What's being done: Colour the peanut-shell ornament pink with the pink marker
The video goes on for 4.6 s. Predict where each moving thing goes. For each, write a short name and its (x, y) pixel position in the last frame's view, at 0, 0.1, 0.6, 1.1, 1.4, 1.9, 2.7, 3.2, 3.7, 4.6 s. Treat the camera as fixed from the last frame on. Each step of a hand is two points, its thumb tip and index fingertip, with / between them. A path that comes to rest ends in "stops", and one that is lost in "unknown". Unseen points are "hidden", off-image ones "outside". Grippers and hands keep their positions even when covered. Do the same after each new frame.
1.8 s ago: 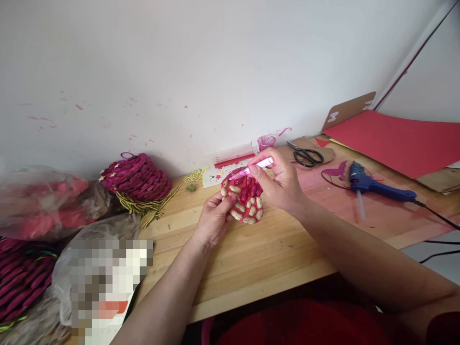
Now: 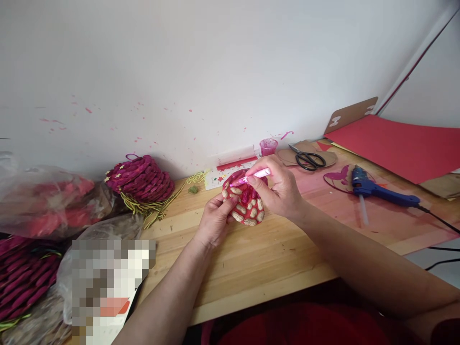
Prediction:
pink and white marker: (250, 178) (251, 176) (249, 179) (253, 173) (252, 174) (249, 178) (242, 190) (243, 188) (244, 186) (239, 191)
right hand: (249, 175)/(249, 177) (249, 173)/(250, 175) (247, 177)/(247, 180) (249, 173)/(250, 175) (249, 173)/(250, 174) (248, 175)/(248, 176) (239, 191)/(237, 193) (240, 189)/(238, 190) (242, 185)/(241, 188) (238, 191)/(237, 193)

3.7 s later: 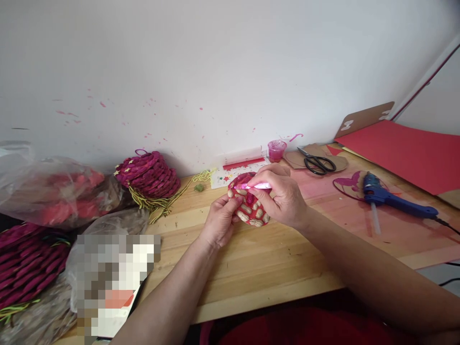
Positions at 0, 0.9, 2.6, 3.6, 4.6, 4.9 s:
pink and white marker: (253, 187) (248, 191) hidden (258, 178) (256, 183) (256, 184)

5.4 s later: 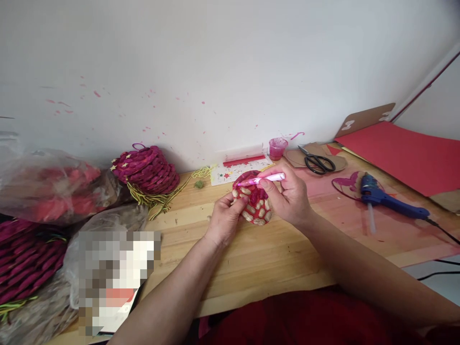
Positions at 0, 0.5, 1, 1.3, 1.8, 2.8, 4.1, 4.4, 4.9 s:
peanut-shell ornament: (252, 197) (253, 198) (251, 195) (251, 195) (252, 194) (246, 189) (247, 194) stops
pink and white marker: (262, 179) (263, 179) (268, 178) (268, 178) (269, 175) (298, 125) (275, 161) (263, 184) (261, 186)
left hand: (254, 195)/(250, 193) (254, 195)/(251, 193) (252, 196)/(249, 199) (251, 195)/(249, 200) (252, 196)/(250, 197) (247, 190)/(243, 190) (249, 193)/(245, 196) (249, 196)/(246, 200) (247, 198)/(243, 204)
right hand: (263, 178)/(262, 178) (265, 176)/(264, 176) (265, 179)/(265, 178) (267, 178)/(267, 177) (269, 175)/(268, 175) (295, 123)/(296, 123) (271, 154)/(275, 157) (261, 182)/(262, 182) (255, 187)/(259, 187)

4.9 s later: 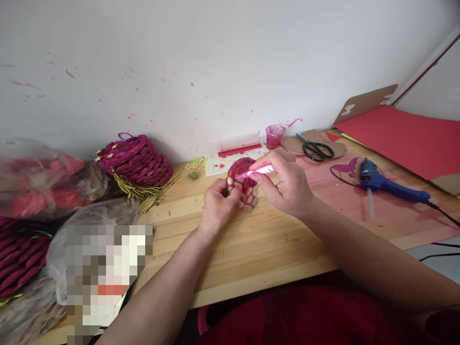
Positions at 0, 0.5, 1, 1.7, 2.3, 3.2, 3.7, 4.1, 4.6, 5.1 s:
peanut-shell ornament: (244, 184) (244, 184) (244, 183) (244, 179) (246, 178) (243, 175) stops
pink and white marker: (256, 172) (257, 169) (262, 164) (265, 160) (269, 159) (270, 157) (268, 158) (265, 159) stops
left hand: (242, 186)/(239, 193) (242, 187)/(238, 193) (243, 187)/(239, 193) (243, 182)/(240, 184) (244, 183)/(242, 184) (239, 179)/(237, 180) (241, 180)/(238, 184) (239, 179)/(238, 182) (239, 179)/(236, 182) (240, 180)/(236, 186)
right hand: (250, 173)/(253, 173) (254, 169)/(256, 169) (261, 161)/(262, 162) (263, 156)/(266, 157) (267, 154)/(268, 156) (269, 152)/(270, 155) (267, 154)/(268, 155) (266, 154)/(268, 155) (266, 154)/(270, 156) (266, 158)/(267, 160)

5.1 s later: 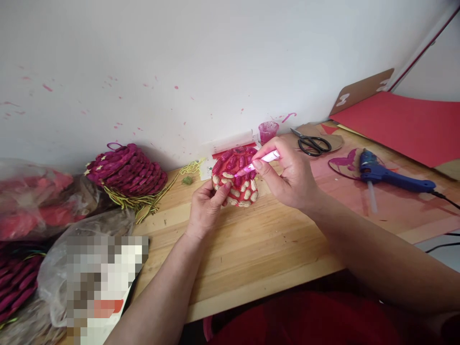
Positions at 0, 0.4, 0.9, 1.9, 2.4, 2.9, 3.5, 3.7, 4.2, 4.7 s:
pink and white marker: (257, 164) (259, 159) (257, 159) hidden hidden (268, 164) (273, 116) (271, 120) (275, 115) (244, 170)

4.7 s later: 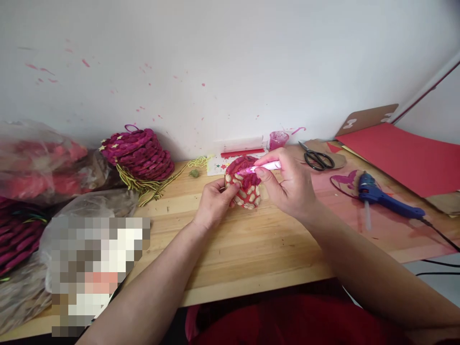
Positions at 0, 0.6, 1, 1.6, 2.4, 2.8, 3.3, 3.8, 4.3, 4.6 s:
peanut-shell ornament: (244, 182) (242, 186) (241, 187) (239, 185) (242, 187) (241, 186) (241, 186) (242, 185) (242, 186) (246, 191)
pink and white marker: (259, 169) (253, 177) (252, 178) (251, 179) (254, 178) (254, 181) (256, 178) (260, 173) stops
right hand: (258, 168)/(258, 169) (251, 179)/(250, 178) (250, 179)/(249, 181) (250, 182)/(249, 183) (252, 180)/(252, 183) (252, 181)/(251, 185) (254, 180)/(254, 182) (257, 175)/(258, 177) (259, 174)/(260, 177) (261, 171)/(262, 172)

